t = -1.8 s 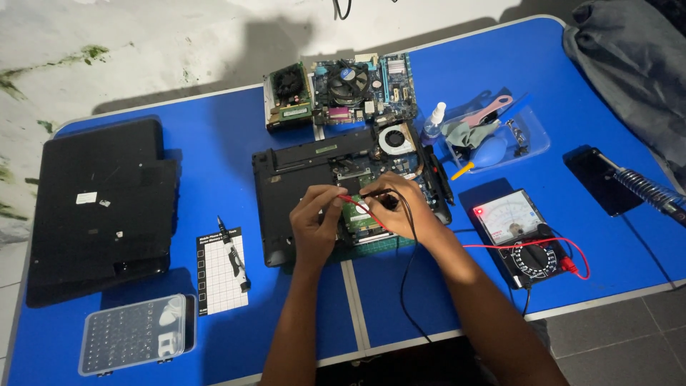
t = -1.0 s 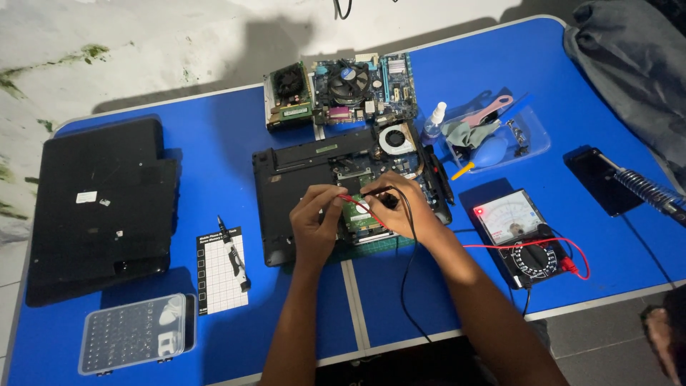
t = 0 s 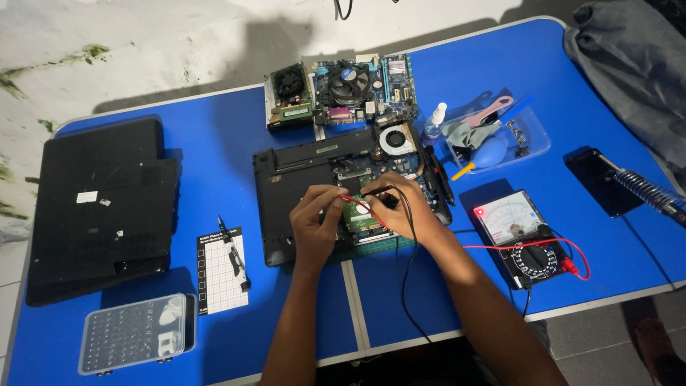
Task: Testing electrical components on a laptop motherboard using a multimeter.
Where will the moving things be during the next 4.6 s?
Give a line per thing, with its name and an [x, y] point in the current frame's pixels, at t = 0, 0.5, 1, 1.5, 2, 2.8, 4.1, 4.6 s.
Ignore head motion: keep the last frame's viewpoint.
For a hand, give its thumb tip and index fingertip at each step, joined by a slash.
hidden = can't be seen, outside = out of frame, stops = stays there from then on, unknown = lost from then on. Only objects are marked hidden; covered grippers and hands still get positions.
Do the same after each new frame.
red multimeter probe: [346, 198] [346, 198] [346, 197] [346, 197] [345, 197] [343, 195] [329, 186] [327, 184]
black multimeter probe: [375, 191] [375, 190] [373, 188] [373, 189] [372, 189] [372, 185] [388, 175] [382, 178]
left hand: [341, 196]/[346, 188] [339, 194]/[346, 186] [341, 195]/[346, 188] [340, 195]/[347, 188] [339, 195]/[346, 188] [341, 194]/[348, 189] [318, 187]/[327, 181] [316, 186]/[323, 182]
right hand: [368, 194]/[363, 191] [366, 194]/[361, 190] [365, 192]/[360, 189] [364, 193]/[358, 187] [365, 192]/[358, 186] [363, 188]/[360, 187] [380, 180]/[380, 174] [376, 181]/[374, 178]

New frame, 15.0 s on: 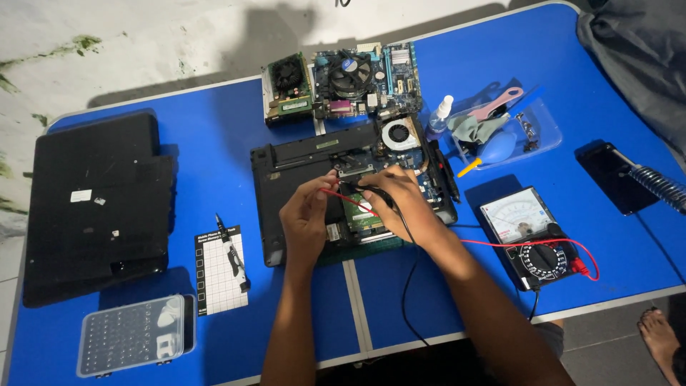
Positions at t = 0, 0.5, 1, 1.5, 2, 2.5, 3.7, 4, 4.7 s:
red multimeter probe: [332, 188] [333, 188] [333, 188] [335, 188] [339, 188] [350, 187] [355, 187] stops
black multimeter probe: [372, 190] [373, 190] [373, 190] [373, 191] [400, 175] stops
left hand: [321, 188]/[331, 186] [322, 189]/[332, 186] [323, 190]/[330, 182] [325, 190]/[332, 182] [329, 194]/[335, 186] [337, 194]/[345, 186] [343, 189]/[350, 183] stops
right hand: [368, 191]/[361, 185] [369, 190]/[362, 184] [368, 192]/[363, 186] [368, 190]/[361, 185] [394, 177]/[389, 174] [390, 178]/[385, 176] [396, 176]/[391, 176] [397, 177]/[393, 176] [390, 177]/[387, 175]

